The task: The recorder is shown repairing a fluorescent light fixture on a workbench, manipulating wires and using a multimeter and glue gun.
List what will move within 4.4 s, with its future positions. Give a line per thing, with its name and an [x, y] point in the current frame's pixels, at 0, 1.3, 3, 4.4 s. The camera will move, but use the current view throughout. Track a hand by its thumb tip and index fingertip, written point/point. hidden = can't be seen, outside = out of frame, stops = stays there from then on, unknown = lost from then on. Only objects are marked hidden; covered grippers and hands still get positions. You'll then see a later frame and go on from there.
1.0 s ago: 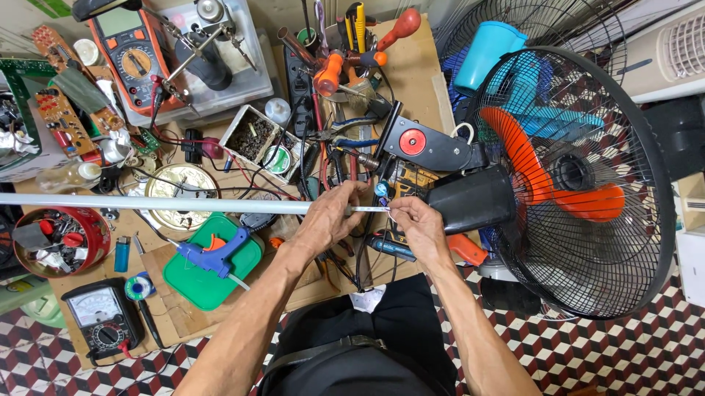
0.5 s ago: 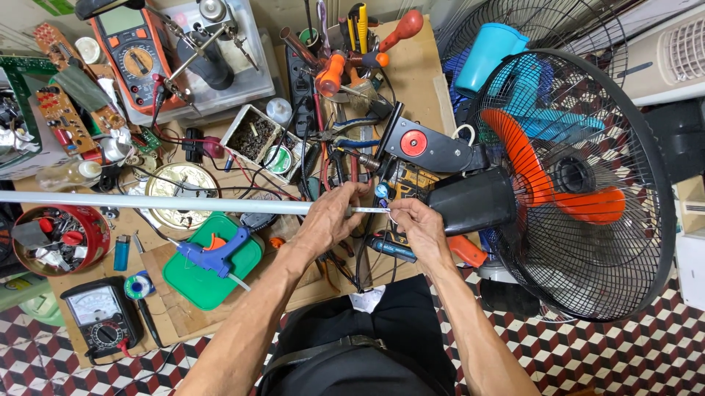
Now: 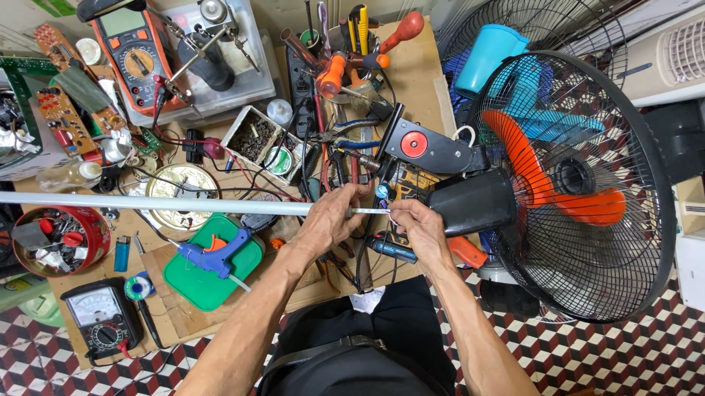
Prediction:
long white tube light: [198, 205] [203, 202] [192, 191] [200, 176]
left hand: [360, 217]/[364, 192] [330, 211]/[327, 198] [308, 199]/[304, 176] [306, 176]/[296, 156]
right hand: [395, 214]/[388, 209] [423, 200]/[420, 198] [411, 161]/[419, 152] [417, 148]/[409, 141]

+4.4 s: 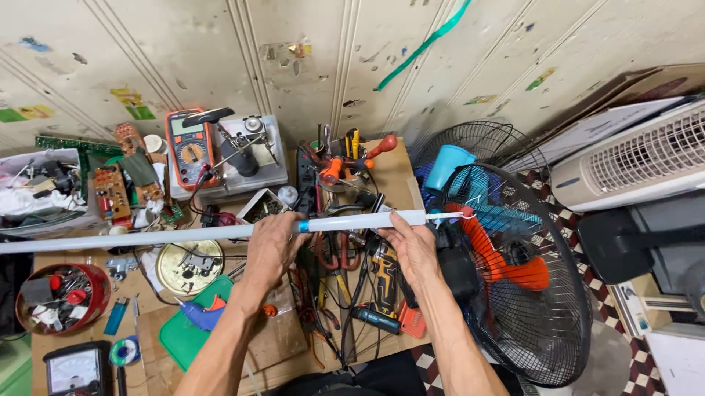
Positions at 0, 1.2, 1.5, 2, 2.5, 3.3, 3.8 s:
long white tube light: [226, 232] [292, 217] [285, 205] [318, 198] [322, 207] [351, 204] [360, 199]
left hand: [309, 236]/[302, 220] [282, 232]/[278, 210] [269, 222]/[265, 199] [304, 213]/[302, 193] [318, 218]/[318, 200] [325, 217]/[317, 203] [345, 209]/[341, 198]
right hand: [395, 217]/[389, 213] [387, 201]/[381, 198] [381, 183]/[375, 175] [509, 157]/[502, 153] [389, 191]/[386, 184] [523, 162]/[520, 159] [425, 177]/[425, 175]

